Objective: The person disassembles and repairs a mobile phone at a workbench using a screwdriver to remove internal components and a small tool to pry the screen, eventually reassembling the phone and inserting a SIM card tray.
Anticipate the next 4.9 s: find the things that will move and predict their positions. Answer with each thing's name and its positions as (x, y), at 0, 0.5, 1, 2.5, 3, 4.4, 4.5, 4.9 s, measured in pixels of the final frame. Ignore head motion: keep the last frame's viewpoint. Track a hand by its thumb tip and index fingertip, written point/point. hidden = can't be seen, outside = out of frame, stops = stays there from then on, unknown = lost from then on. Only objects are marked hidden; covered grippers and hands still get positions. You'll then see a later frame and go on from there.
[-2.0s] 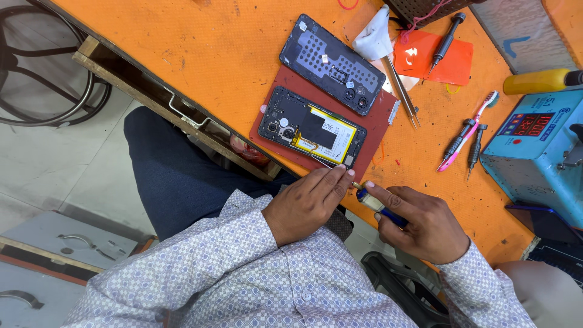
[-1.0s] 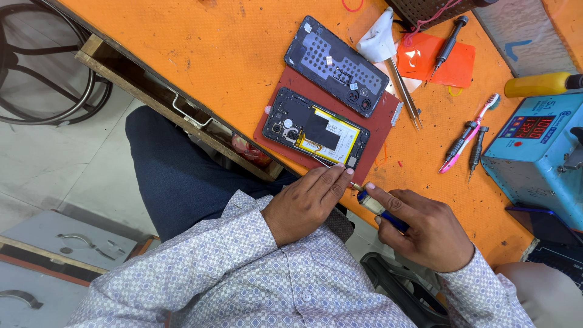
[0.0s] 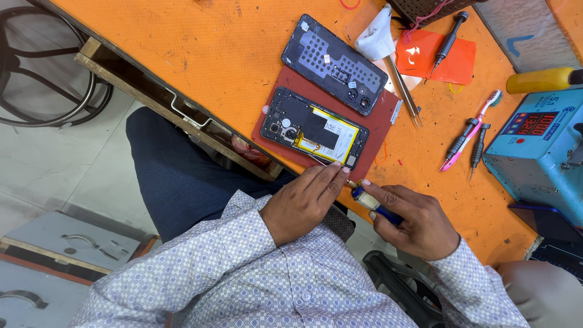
opened black smartphone: (314, 129) (314, 129) (314, 129) (314, 129) (314, 129) (314, 129) (314, 129) (322, 178)
blue and yellow screwdriver: (370, 202) (370, 200) (370, 201) (370, 203) (369, 203) (462, 172) stops
left hand: (328, 195)/(343, 169) (327, 194)/(342, 170) (329, 194)/(342, 172) (327, 195)/(340, 173) (325, 196)/(340, 173) (284, 201)/(271, 197) (279, 201)/(269, 200) (258, 235)/(254, 233)
right hand: (378, 218)/(365, 183) (375, 215)/(364, 182) (377, 214)/(365, 183) (373, 218)/(364, 185) (373, 218)/(361, 185) (332, 163)/(335, 155) (335, 143)/(340, 134) (310, 210)/(331, 164)

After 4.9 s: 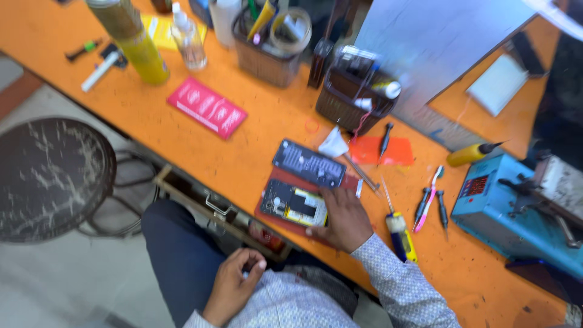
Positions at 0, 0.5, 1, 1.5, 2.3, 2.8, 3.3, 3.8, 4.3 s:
opened black smartphone: (295, 204) (295, 283) (225, 267) (254, 228) (291, 185) (275, 167) (269, 168) (266, 175) (252, 178)
left hand: (263, 264)/(259, 262) (285, 295)/(281, 290) (223, 252)/(215, 238) (255, 211)/(237, 180) (284, 163)/(290, 168) (288, 159)/(291, 163) (289, 163)/(291, 163) (284, 164)/(287, 168) (283, 163)/(287, 166)
right hand: (309, 233)/(322, 188) (321, 293)/(319, 284) (280, 260)/(272, 252) (310, 142)/(313, 134) (323, 124)/(325, 117) (317, 146)/(314, 142) (295, 157)/(293, 154) (301, 128)/(298, 119) (315, 121)/(310, 109)

